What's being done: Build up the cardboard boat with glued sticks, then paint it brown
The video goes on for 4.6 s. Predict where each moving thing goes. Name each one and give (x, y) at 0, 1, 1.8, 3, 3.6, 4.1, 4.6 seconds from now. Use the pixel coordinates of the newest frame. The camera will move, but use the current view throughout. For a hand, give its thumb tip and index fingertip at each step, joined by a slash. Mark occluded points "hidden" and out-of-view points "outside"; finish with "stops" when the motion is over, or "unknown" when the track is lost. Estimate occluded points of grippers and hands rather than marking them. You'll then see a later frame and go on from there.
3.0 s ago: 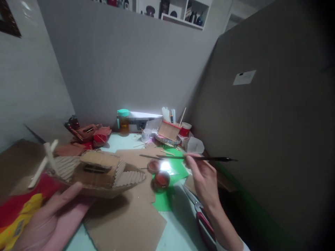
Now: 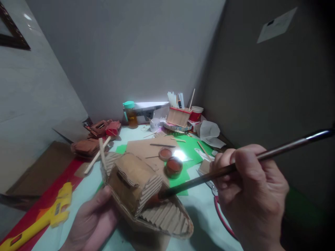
cardboard boat: (142, 197) (138, 193) (140, 197) (136, 197) (137, 199) (132, 195) (138, 197)
long paintbrush: (238, 166) (245, 168) (231, 175) (241, 173) (223, 171) (239, 166) (211, 169)
left hand: (113, 188)/(108, 177) (109, 183)/(111, 166) (115, 183)/(109, 172) (108, 184)/(126, 171) (109, 185)/(126, 176) (108, 179)/(120, 164) (113, 181)/(133, 165)
right hand: (234, 148)/(241, 168) (247, 147)/(252, 165) (238, 153)/(245, 182) (252, 147)/(257, 177) (229, 150)/(226, 172) (239, 145)/(238, 167) (223, 147)/(220, 167)

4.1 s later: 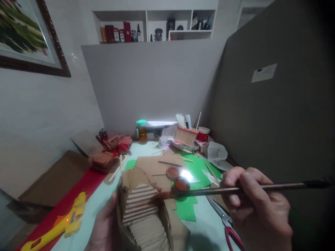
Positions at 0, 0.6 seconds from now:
long paintbrush: (241, 190) (216, 191)
left hand: (123, 191)/(134, 178) (128, 194)/(144, 181)
right hand: (239, 170)/(240, 191) (226, 171)/(224, 189)

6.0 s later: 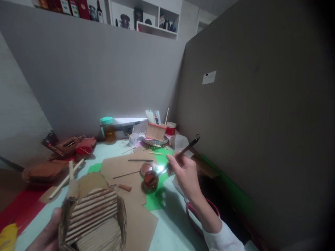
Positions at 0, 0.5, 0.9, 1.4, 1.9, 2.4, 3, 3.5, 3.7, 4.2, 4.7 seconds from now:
cardboard boat: hidden hidden hidden (117, 215) (117, 219) (111, 220) (112, 218) (114, 221) (112, 220) (111, 219) (120, 218)
long paintbrush: (175, 158) (182, 157) (190, 154) (199, 170) (187, 183) (186, 182) (190, 181) (193, 183) (194, 182) (197, 177) (195, 185)
right hand: (167, 153)/(170, 165) (178, 146)/(180, 155) (195, 142)/(194, 150) (210, 158)/(202, 166) (211, 170)/(198, 177) (209, 169)/(198, 175) (216, 166)/(207, 174) (211, 170)/(201, 176) (212, 168)/(202, 176) (215, 166)/(207, 171) (213, 172)/(203, 180)

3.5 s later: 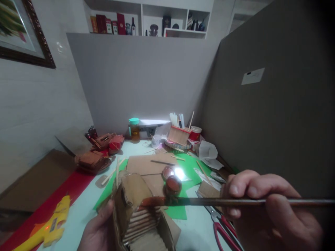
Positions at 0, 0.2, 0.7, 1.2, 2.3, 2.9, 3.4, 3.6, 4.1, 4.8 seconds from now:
cardboard boat: (140, 218) (139, 216) (138, 214) (145, 216) (136, 213) (145, 219) (142, 216) (139, 214) (141, 215) (148, 219)
long paintbrush: (238, 202) (238, 200) (242, 195) (240, 205) (245, 196) (243, 208) (245, 205) (246, 202) (244, 199) (243, 208)
left hand: (119, 205)/(136, 201) (115, 205)/(133, 202) (115, 202)/(129, 196) (125, 204)/(130, 189) (116, 200)/(128, 196) (125, 203)/(138, 193) (120, 200)/(133, 196) (119, 198)/(131, 194) (120, 200)/(131, 193) (122, 193)/(134, 180)
right hand: (267, 191)/(251, 196) (269, 189)/(251, 196) (273, 187)/(258, 191) (269, 195)/(253, 202) (275, 184)/(261, 193) (269, 197)/(251, 207) (259, 187)/(247, 201) (256, 186)/(246, 200) (275, 189)/(261, 198) (259, 197)/(248, 206)

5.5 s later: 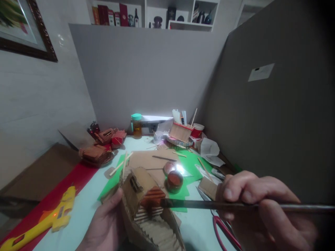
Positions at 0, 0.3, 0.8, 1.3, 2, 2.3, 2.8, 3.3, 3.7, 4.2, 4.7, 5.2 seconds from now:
cardboard boat: (149, 210) (145, 207) (140, 204) (145, 204) (146, 203) (144, 201) (140, 200) (146, 203) (145, 203) (142, 201) stops
long paintbrush: (241, 206) (240, 205) (244, 199) (236, 205) (221, 203) (227, 201) (237, 196) (224, 212) (225, 215) (233, 212) (253, 216) (260, 210)
left hand: (129, 193)/(133, 182) (126, 190)/(134, 181) (120, 190)/(130, 184) (126, 188)/(136, 182) (123, 186)/(133, 182) (121, 186)/(132, 180) (122, 185)/(130, 182) (126, 187)/(135, 180) (123, 186)/(133, 179) (123, 187)/(132, 181) (123, 189)/(134, 183) (121, 188)/(134, 183)
right hand: (261, 196)/(247, 203) (260, 191)/(248, 206) (253, 184)/(253, 200) (261, 194)/(247, 201) (235, 193)/(231, 202) (233, 188)/(234, 199) (248, 184)/(252, 196) (237, 202)/(237, 214) (229, 209)/(229, 214) (244, 202)/(238, 216) (258, 202)/(254, 222) (244, 191)/(245, 211)

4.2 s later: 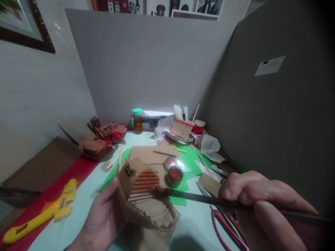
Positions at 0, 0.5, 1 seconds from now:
long paintbrush: (241, 206) (263, 210) (271, 204)
right hand: (253, 196)/(245, 210) (268, 197)/(264, 216) (253, 185)/(254, 205)

